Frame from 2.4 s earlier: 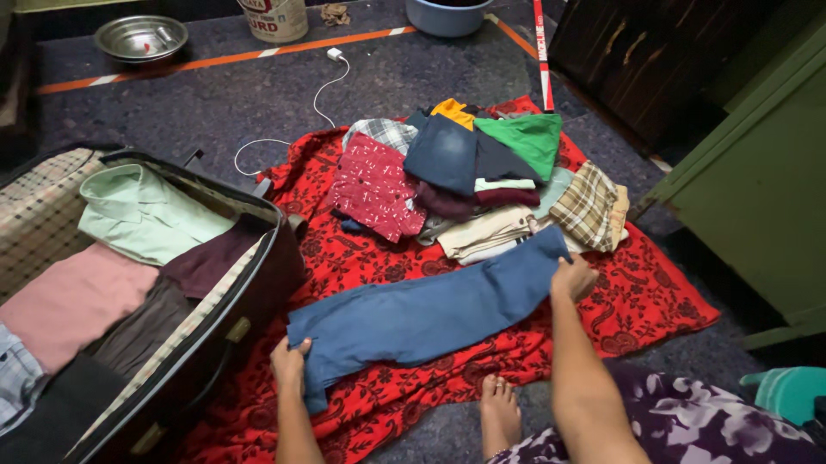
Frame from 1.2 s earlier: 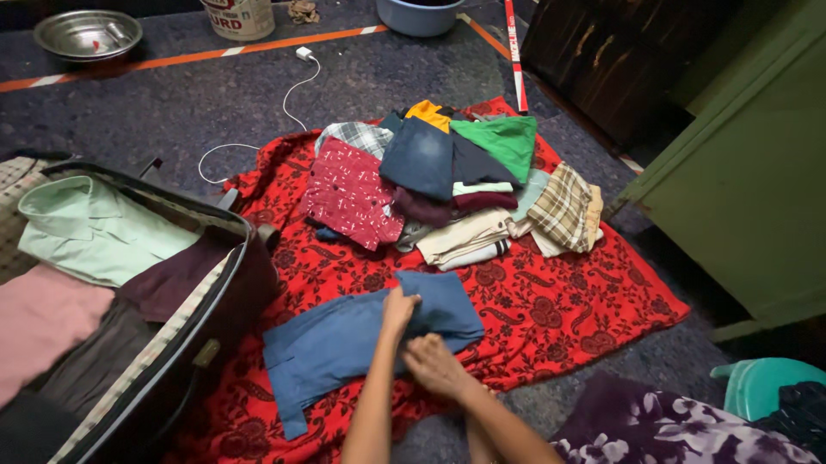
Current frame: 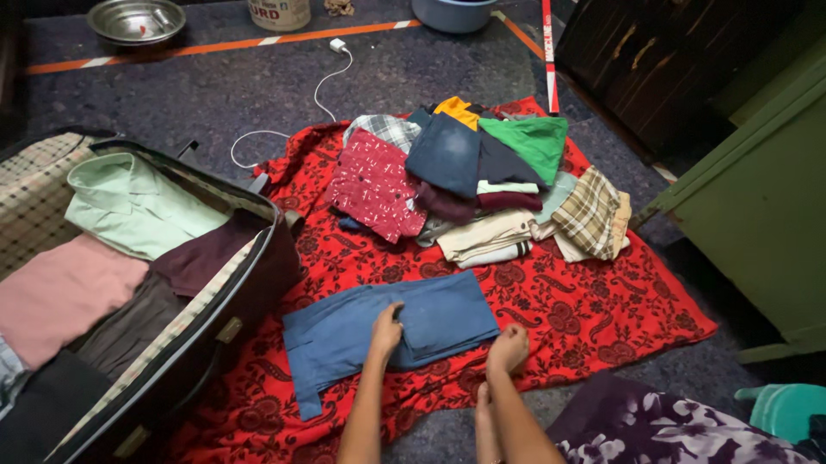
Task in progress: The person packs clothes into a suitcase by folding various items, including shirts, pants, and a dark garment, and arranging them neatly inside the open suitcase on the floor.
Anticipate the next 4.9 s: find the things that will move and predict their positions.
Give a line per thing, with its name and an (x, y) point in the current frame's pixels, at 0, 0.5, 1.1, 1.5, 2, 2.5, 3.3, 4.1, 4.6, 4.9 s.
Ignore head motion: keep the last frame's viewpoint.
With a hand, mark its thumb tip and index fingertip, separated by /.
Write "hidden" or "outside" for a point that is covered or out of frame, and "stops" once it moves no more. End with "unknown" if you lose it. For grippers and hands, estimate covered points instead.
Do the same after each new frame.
blue trousers: (381, 329) (382, 330) (387, 325) (375, 325) (331, 332) (335, 339) (316, 294) (303, 280) (316, 263) (340, 268)
left hand: (399, 321)/(397, 294) (394, 332)/(395, 306) (370, 339)/(370, 321) (293, 329)/(292, 316) (297, 348)/(282, 336) (297, 360)/(267, 355) (321, 295)/(347, 294) (317, 270)/(318, 239) (423, 265)/(394, 215) (325, 224)/(283, 192)
right hand: (512, 321)/(512, 320) (453, 320)/(479, 342) (421, 324)/(432, 330) (400, 332)/(412, 323) (365, 362)/(346, 339) (378, 348)/(386, 315) (336, 311)/(326, 279) (312, 251)/(319, 217) (356, 261)/(333, 228) (318, 271)/(300, 234)

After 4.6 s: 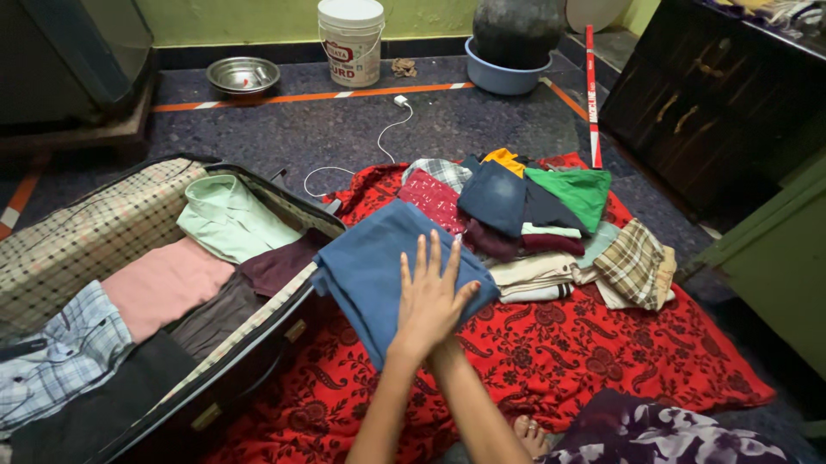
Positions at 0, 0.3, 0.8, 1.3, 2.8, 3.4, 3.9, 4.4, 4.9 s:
blue trousers: (385, 273) (406, 278) (402, 294) (415, 314) (256, 286) (94, 391) (124, 386) (110, 387) (127, 387)
left hand: (477, 283)/(454, 238) (397, 239)/(363, 212) (372, 255)/(416, 240) (435, 277)/(416, 233) (223, 256)/(169, 214) (68, 426)/(64, 392) outside/(114, 415) (99, 442)/(96, 376) (113, 450)/(109, 380)
right hand: (419, 274)/(400, 246) (390, 277)/(375, 247) (436, 240)/(413, 199) (434, 238)/(411, 205) (304, 265)/(300, 253) (185, 371)/(160, 321) (227, 355)/(224, 324) (210, 381)/(164, 334) (205, 366)/(170, 344)

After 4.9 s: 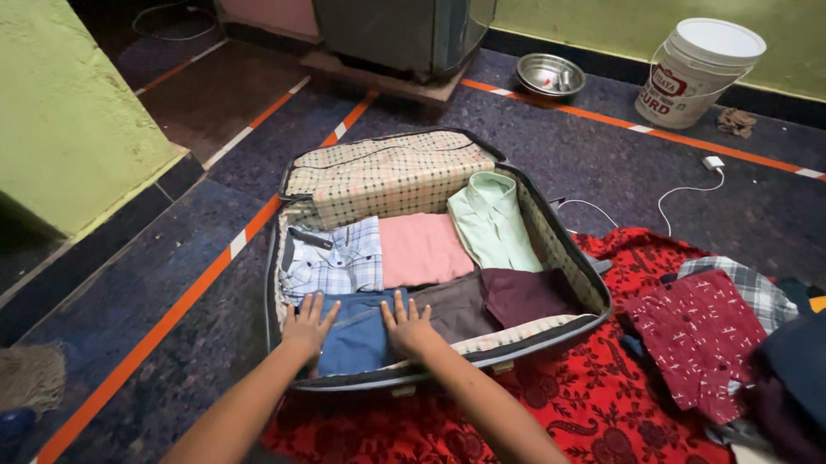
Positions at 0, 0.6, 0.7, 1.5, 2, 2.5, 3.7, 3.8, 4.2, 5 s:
dark blue faded jeans: (798, 361) (798, 361) (798, 361) (798, 361) (798, 361) (798, 361) (798, 361) (798, 361) (815, 363) (628, 347)
left hand: (316, 359)/(337, 303) (316, 351)/(335, 305) (317, 342)/(336, 303) (338, 324)/(341, 295) (539, 327)/(534, 313) outside/(578, 457) (574, 461)/(598, 446) outside/(599, 445) outside/(611, 445) (584, 334)/(629, 327)
right hand: (398, 337)/(384, 301) (385, 342)/(376, 304) (388, 343)/(377, 305) (407, 350)/(382, 309) (573, 394)/(569, 354) outside (780, 398)/(804, 376) (779, 393)/(804, 374) (799, 407)/(798, 400) (766, 401)/(719, 381)

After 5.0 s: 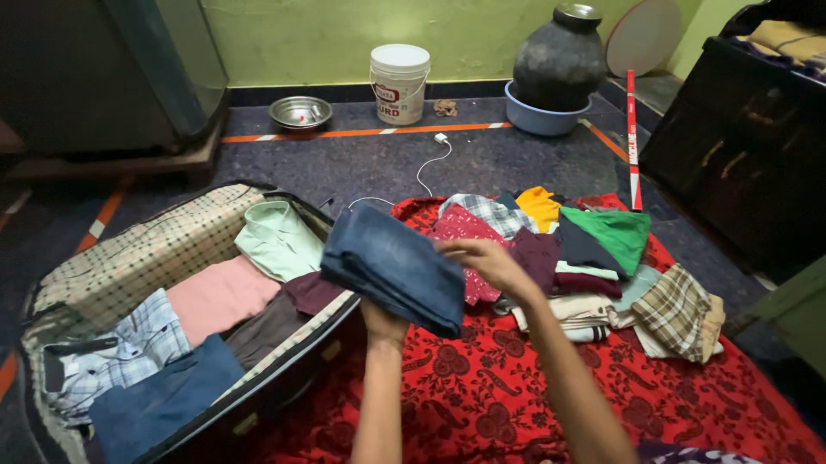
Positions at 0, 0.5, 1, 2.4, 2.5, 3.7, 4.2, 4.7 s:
dark blue faded jeans: (394, 269) (398, 286) (405, 319) (454, 376) (454, 376) (438, 387) stops
left hand: (360, 276)/(388, 256) (375, 263)/(385, 249) (395, 302)/(386, 279) (377, 384)/(358, 385) (375, 384)/(357, 382) (345, 387)/(327, 389) (353, 386)/(336, 390) (352, 390)/(335, 392)
right hand: (460, 254)/(439, 258) (402, 269)/(388, 273) (409, 299)/(397, 291) (540, 336)/(537, 324) (540, 336)/(536, 322) (449, 361)/(450, 349) (449, 361)/(451, 345) (436, 366)/(441, 361)

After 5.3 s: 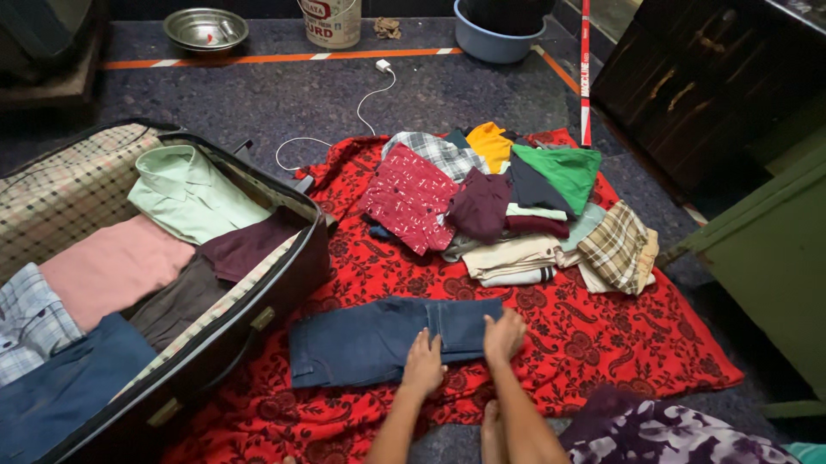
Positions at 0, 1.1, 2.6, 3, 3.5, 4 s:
dark blue faded jeans: (398, 340) (397, 337) (421, 337) stops
left hand: (444, 364)/(438, 333) (425, 330)/(417, 318) (512, 359)/(509, 317) (545, 325)/(538, 304) (545, 312)/(541, 309) (537, 314)/(534, 313)
right hand: (486, 317)/(506, 310) (427, 332)/(435, 311) (577, 294)/(578, 293) (566, 288)/(566, 285) (562, 289)/(561, 284) (559, 290)/(560, 284)

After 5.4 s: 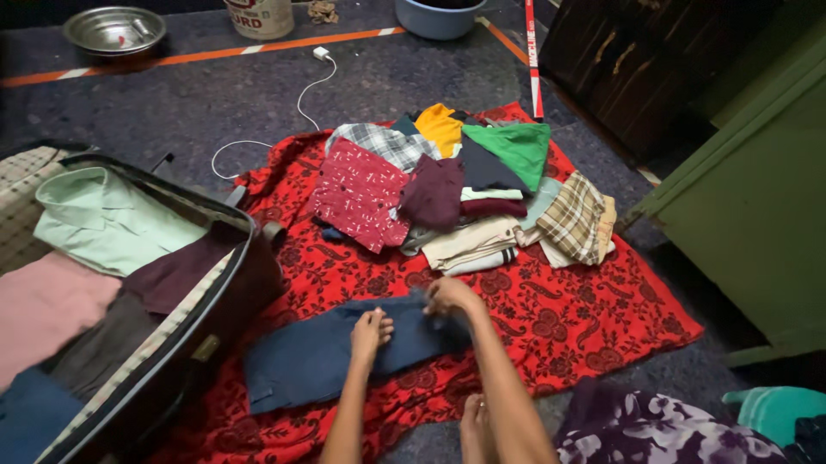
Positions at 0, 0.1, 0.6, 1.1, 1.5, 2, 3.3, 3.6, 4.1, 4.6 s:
dark blue faded jeans: (351, 348) (353, 347) (360, 343) (324, 354) (334, 349) (324, 354) (321, 329) (378, 254) (354, 226) (324, 255)
left hand: (379, 308)/(386, 313) (377, 314)/(382, 319) (394, 332)/(400, 316) (341, 317)/(351, 315) (249, 342)/(284, 335) (275, 357)/(274, 351) (298, 323)/(284, 307) (312, 297)/(346, 282) (275, 255)/(286, 235) (245, 265)/(244, 241)
right hand: (427, 311)/(427, 301) (420, 301)/(422, 298) (452, 307)/(462, 308) (367, 297)/(387, 271) (287, 347)/(298, 323) (273, 350)/(269, 341) (342, 314)/(357, 298) (413, 226)/(408, 219) (477, 195)/(421, 174) (389, 229)/(384, 194)

